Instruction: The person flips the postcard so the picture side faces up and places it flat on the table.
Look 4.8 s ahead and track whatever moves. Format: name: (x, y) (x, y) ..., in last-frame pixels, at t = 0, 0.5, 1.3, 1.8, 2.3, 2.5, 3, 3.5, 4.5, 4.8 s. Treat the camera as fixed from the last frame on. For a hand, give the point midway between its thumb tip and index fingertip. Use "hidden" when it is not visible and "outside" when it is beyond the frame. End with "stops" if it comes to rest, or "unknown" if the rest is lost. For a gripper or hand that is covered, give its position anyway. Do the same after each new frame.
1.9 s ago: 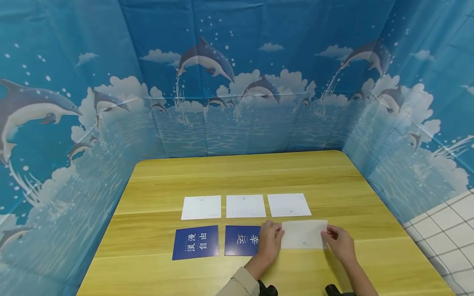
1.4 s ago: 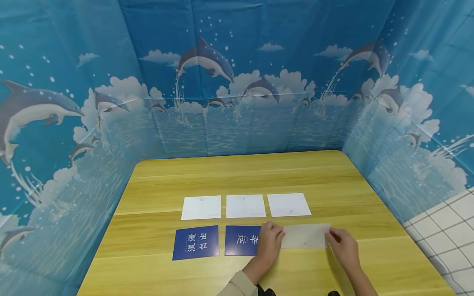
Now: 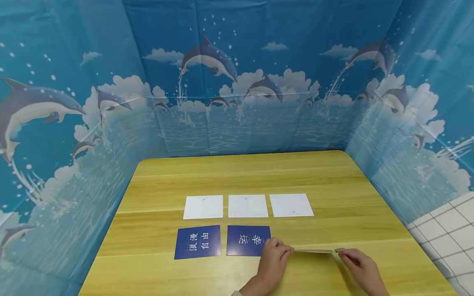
postcard with blue front and rows of white text: (314, 251) (312, 254) (310, 251) (308, 246) (305, 244) (304, 243) (302, 241) stops
left hand: (300, 251) (300, 255) (296, 253) (294, 251) (293, 246) stops
right hand: (345, 253) (345, 259) (341, 257) (338, 252) (335, 249) (330, 247) (327, 246) stops

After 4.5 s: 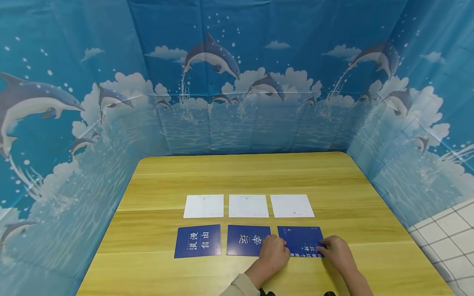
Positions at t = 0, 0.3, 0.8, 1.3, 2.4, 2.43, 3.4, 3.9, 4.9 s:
left hand: (292, 246) (291, 247) (287, 244) (255, 221) (190, 201) (189, 201) (191, 202) (193, 206) (193, 199)
right hand: (326, 247) (326, 247) (324, 243) (284, 223) (233, 196) (232, 196) (231, 203) (231, 205) (230, 199)

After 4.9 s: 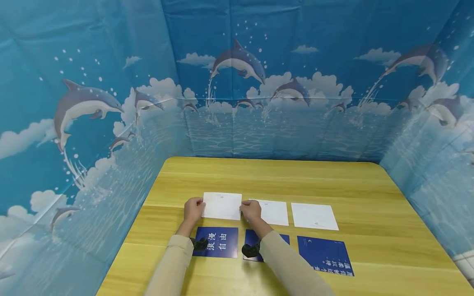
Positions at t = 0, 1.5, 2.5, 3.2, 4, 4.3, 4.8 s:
cream postcard with small red text: (222, 206) (218, 222) (220, 218) (221, 211) stops
left hand: (212, 202) (205, 223) (209, 220) (210, 210) stops
right hand: (249, 205) (244, 222) (246, 219) (246, 211) (244, 217) stops

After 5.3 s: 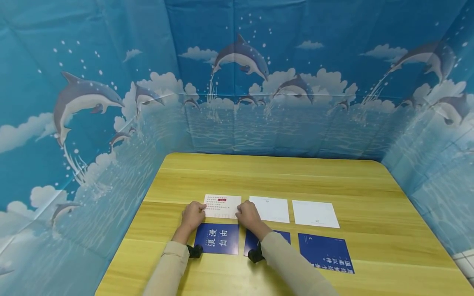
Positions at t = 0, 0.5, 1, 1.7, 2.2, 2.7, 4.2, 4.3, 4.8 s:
left hand: (213, 208) (220, 205) (241, 204) (248, 210) (251, 211) (253, 212) (258, 204) (258, 204) (257, 209)
right hand: (247, 214) (258, 204) (282, 206) (296, 216) (293, 215) (294, 213) (297, 206) (297, 207) (299, 213)

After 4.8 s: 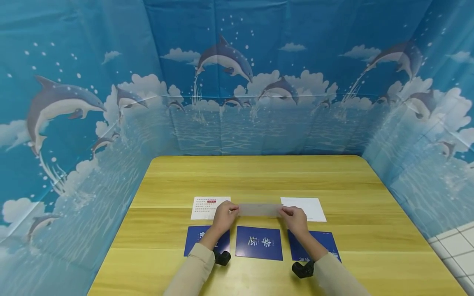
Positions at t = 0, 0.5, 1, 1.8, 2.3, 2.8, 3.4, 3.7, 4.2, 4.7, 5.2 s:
postcard with red front and white characters: (260, 210) (260, 217) (259, 222) (259, 218) (259, 213) (257, 210) stops
left hand: (246, 209) (247, 216) (247, 221) (246, 217) stops
right hand: (287, 210) (287, 220) (288, 226) (285, 220) (284, 214) (280, 212) stops

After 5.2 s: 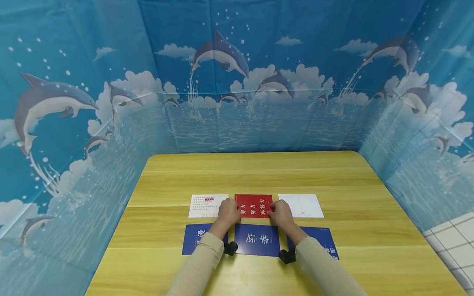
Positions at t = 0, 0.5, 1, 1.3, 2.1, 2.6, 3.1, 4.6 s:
white postcard: (301, 206) (301, 206) (301, 206) (301, 206) (302, 203) (303, 205) (307, 206) (313, 208)
left hand: (245, 211) (275, 193) (287, 207) (292, 208) (293, 211) (289, 207) (293, 211) (298, 207)
right hand: (276, 210) (292, 201) (321, 198) (330, 201) (327, 204) (327, 204) (328, 206) (339, 205)

